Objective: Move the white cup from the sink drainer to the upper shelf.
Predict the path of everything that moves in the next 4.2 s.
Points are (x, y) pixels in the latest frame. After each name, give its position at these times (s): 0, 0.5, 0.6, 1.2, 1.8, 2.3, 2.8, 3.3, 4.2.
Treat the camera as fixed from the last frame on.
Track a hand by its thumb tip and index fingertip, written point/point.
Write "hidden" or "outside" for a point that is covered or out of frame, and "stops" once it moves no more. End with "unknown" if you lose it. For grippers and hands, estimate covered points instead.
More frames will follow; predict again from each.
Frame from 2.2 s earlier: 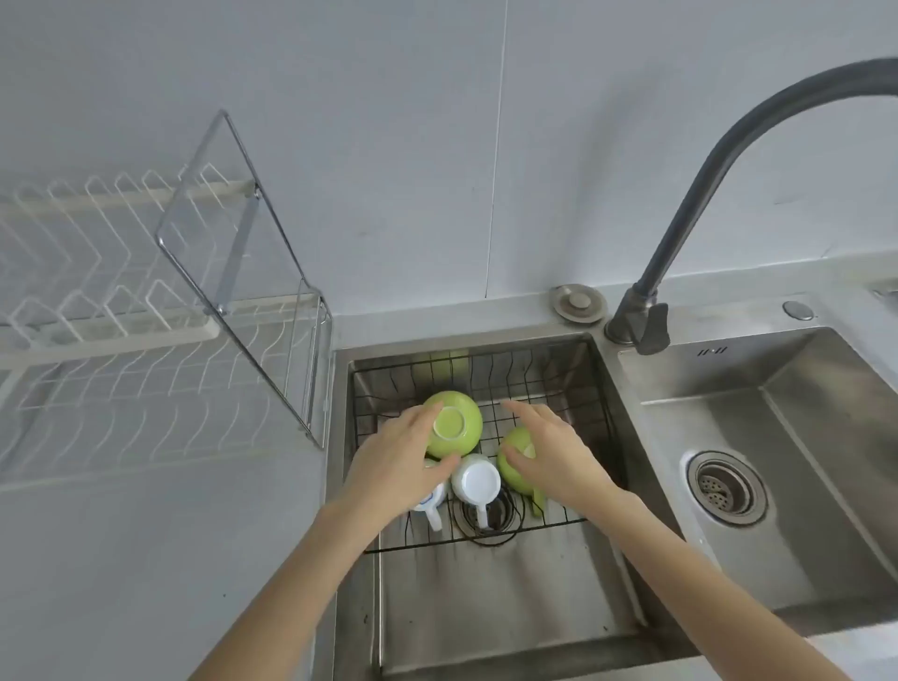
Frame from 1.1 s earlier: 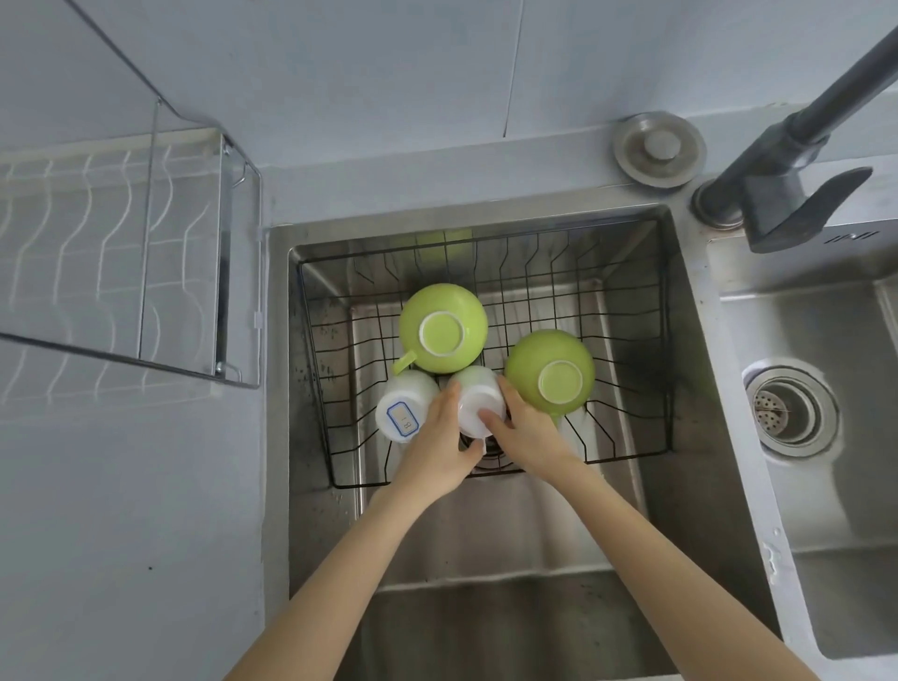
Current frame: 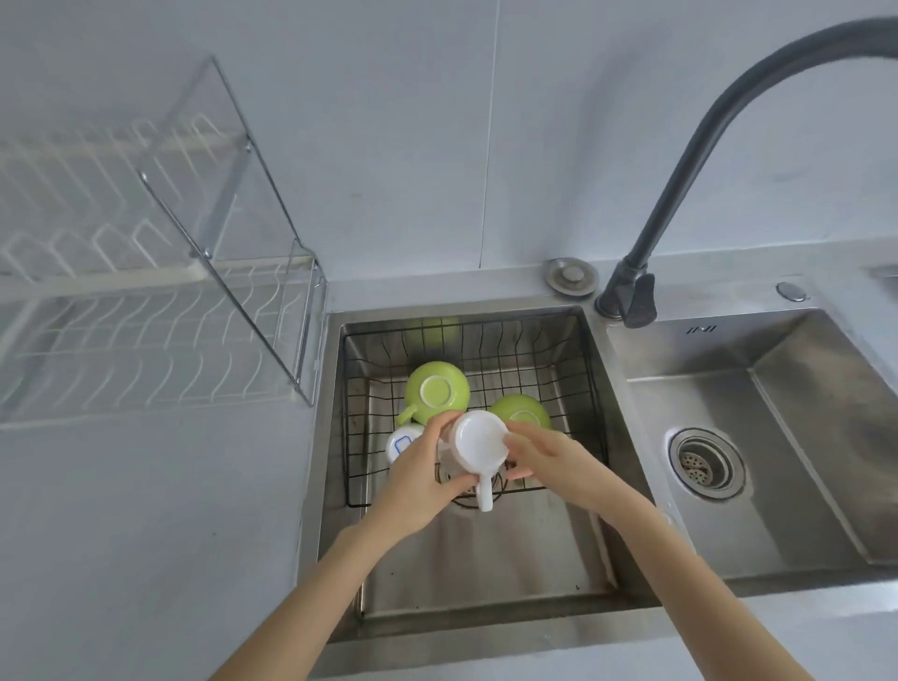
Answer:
plain white mug: (476, 445) (450, 463) (437, 469) (233, 479) outside outside (110, 203) (123, 206) (132, 213)
left hand: (485, 475)/(467, 410) (462, 495)/(433, 432) (455, 502)/(420, 437) (221, 519)/(184, 444) outside outside (68, 207)/(88, 159) (83, 209)/(100, 157) outside
right hand: (502, 434)/(489, 420) (466, 492)/(461, 431) (452, 497)/(446, 435) (245, 507)/(258, 433) outside outside (70, 207)/(129, 161) (95, 215)/(138, 164) (90, 177)/(66, 44)

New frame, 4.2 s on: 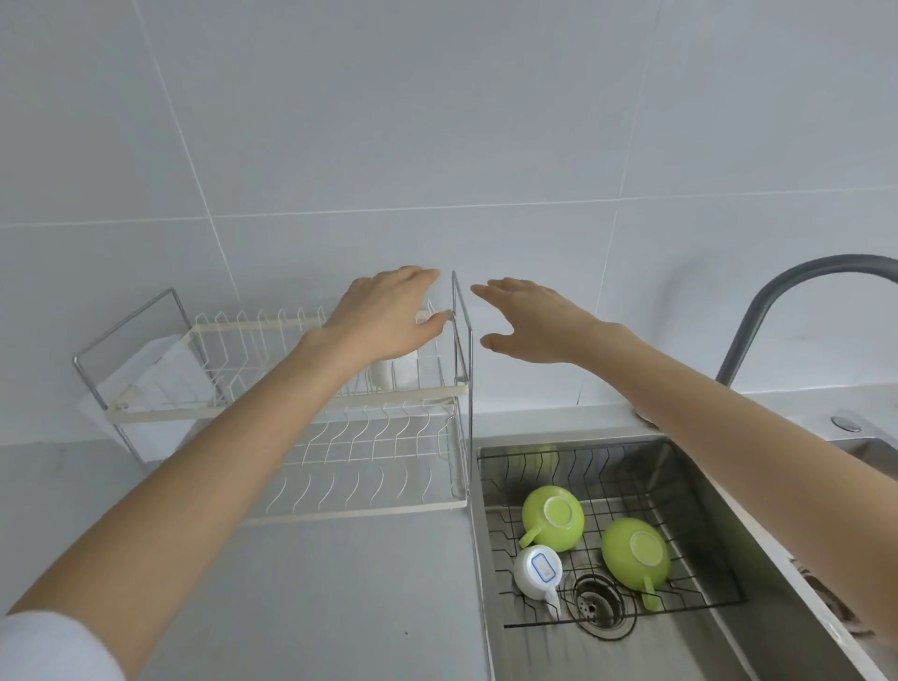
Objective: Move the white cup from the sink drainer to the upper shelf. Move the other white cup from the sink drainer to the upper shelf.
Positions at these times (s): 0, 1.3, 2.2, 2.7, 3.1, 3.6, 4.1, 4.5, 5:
white mug with blue label: (537, 571) (537, 571) (540, 564) (550, 558) (564, 544) (579, 541) (528, 530) (428, 499) (324, 386)
left hand: (445, 307)/(438, 261) (559, 512)/(536, 490) (537, 563)/(532, 549) (551, 561)/(547, 539) (577, 563)/(555, 518) (595, 569)/(579, 508) (542, 562)/(515, 493) (422, 533)/(417, 461) (298, 414)/(316, 343)
right hand: (480, 332)/(470, 275) (593, 511)/(582, 487) (556, 551)/(551, 543) (565, 536)/(557, 533) (582, 519)/(568, 525) (611, 515)/(591, 525) (557, 542)/(539, 499) (454, 507)/(448, 459) (346, 396)/(350, 352)

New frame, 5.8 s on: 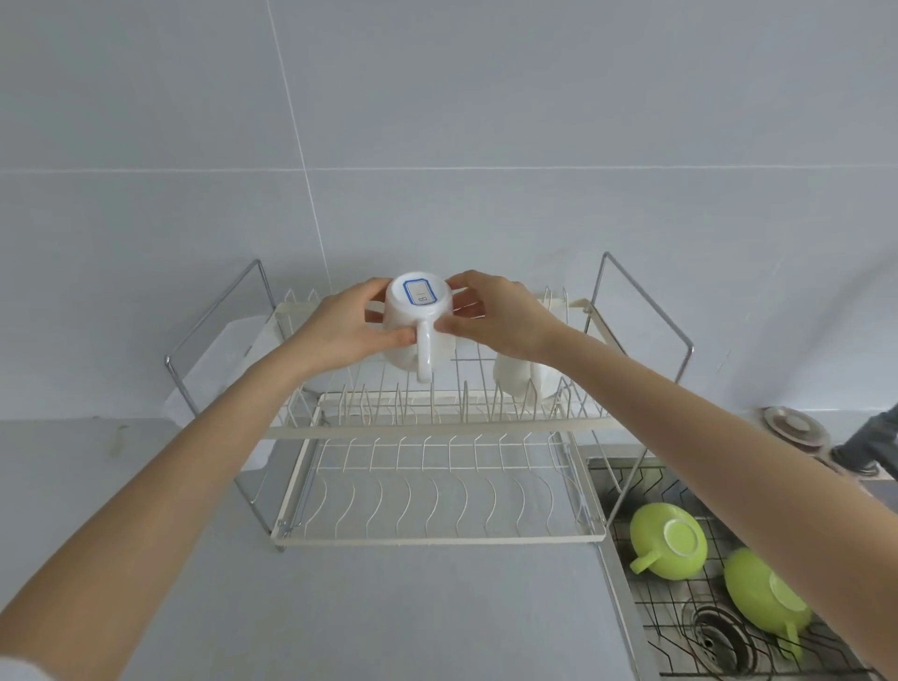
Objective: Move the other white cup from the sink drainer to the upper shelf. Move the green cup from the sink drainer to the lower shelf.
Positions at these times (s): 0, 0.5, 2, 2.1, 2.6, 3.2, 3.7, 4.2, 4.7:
white mug with blue label: (418, 322) (408, 350) (399, 345) stops
left hand: (423, 330)/(415, 285) (411, 359)/(410, 312) (583, 344)/(564, 276) (637, 351)/(615, 279) (852, 409)/(820, 333) (877, 473)/(837, 411) (833, 529)/(786, 480) (790, 572)/(743, 536) (782, 587)/(735, 563)
right hand: (436, 323)/(439, 288) (420, 348)/(427, 322) (653, 374)/(636, 292) (702, 381)/(684, 298) (886, 442)/(855, 364) outside/(887, 431) (856, 541)/(831, 499) (816, 586)/(799, 562) (796, 578)/(786, 554)

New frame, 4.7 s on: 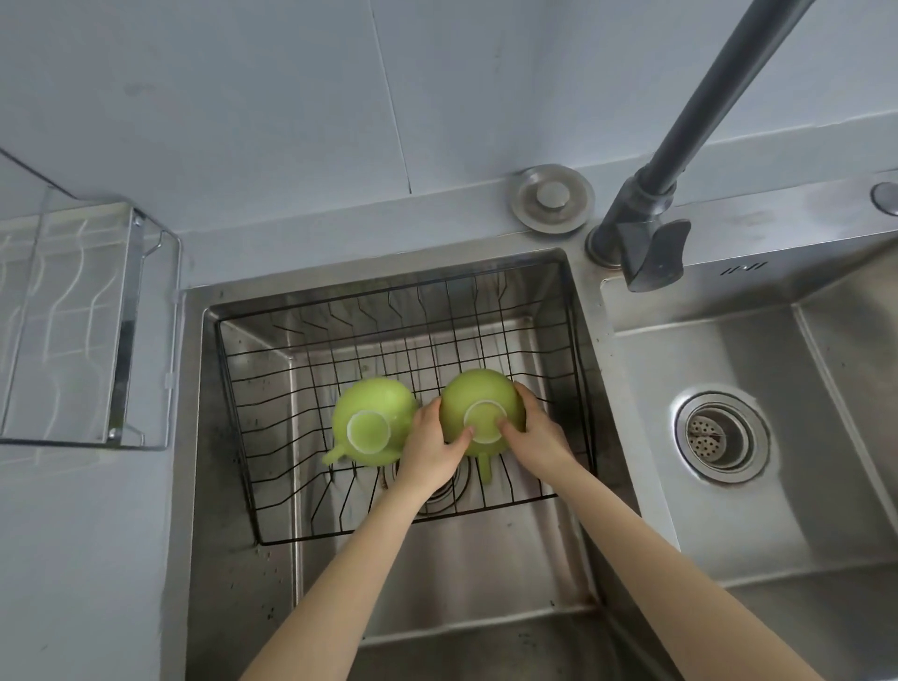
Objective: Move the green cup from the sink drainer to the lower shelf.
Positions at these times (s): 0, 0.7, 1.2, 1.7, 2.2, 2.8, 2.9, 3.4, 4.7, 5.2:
green cup: (481, 411) (485, 410) (463, 439) (323, 555) (134, 604) outside outside outside (4, 355) outside
left hand: (475, 427)/(447, 397) (469, 431)/(439, 391) (433, 470)/(396, 418) (262, 633)/(234, 550) outside/(1, 615) outside outside outside outside outside
right hand: (498, 413)/(515, 376) (501, 415)/(519, 379) (476, 456)/(503, 403) (303, 620)/(348, 521) (32, 678)/(120, 563) outside outside outside outside/(21, 316) outside

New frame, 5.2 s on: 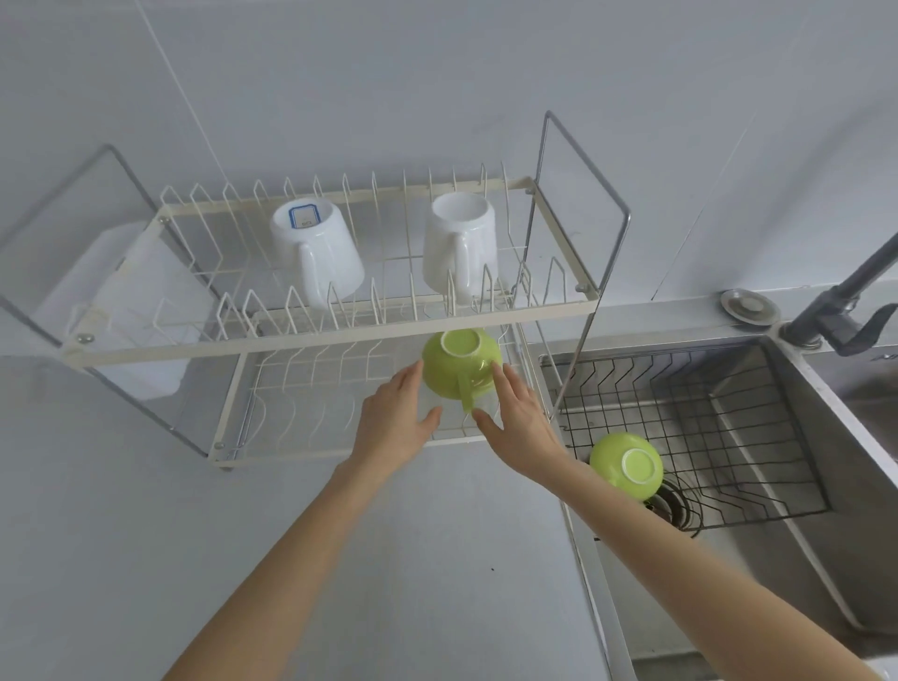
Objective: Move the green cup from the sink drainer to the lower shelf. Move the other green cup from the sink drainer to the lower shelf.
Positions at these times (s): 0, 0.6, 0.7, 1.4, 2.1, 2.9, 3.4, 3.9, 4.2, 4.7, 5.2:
green cup: (626, 468) (626, 468) (626, 468) (626, 468) (634, 461) (645, 460) (684, 476) (608, 512) (518, 532) (397, 476) (358, 401)
left hand: (440, 405)/(420, 357) (542, 481)/(529, 428) (573, 480)/(560, 427) (681, 453)/(646, 411) (643, 449)/(605, 434) (649, 440)/(615, 432) (678, 451)/(635, 439) (597, 516)/(560, 469) (500, 557)/(470, 493) (376, 493)/(356, 446) (342, 413)/(333, 387)
right hand: (476, 410)/(495, 358) (589, 496)/(602, 429) (616, 496)/(629, 429) (707, 470)/(707, 421) (651, 464)/(655, 465) (662, 449)/(664, 443) (702, 450)/(692, 433) (633, 546)/(627, 456) (541, 554)/(542, 470) (417, 507)/(429, 426) (370, 419)/(385, 361)

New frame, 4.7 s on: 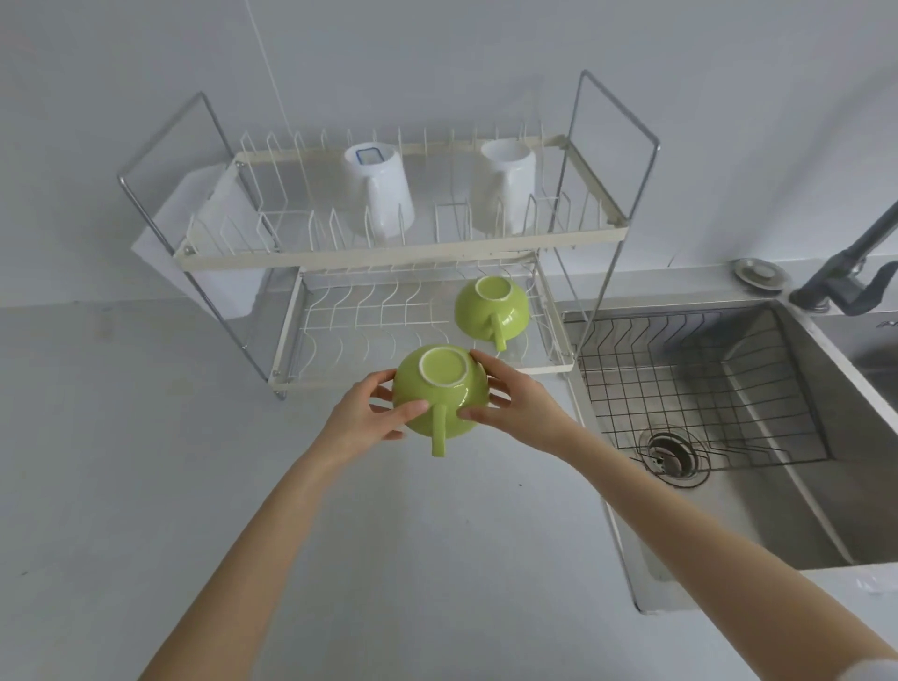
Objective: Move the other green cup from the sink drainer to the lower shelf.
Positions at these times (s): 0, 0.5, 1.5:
green cup: (441, 392) (409, 349) (400, 333)
left hand: (425, 401)/(403, 369) (388, 344)/(378, 326) (381, 324)/(363, 310)
right hand: (459, 415)/(468, 352) (413, 351)/(424, 305) (404, 328)/(414, 287)

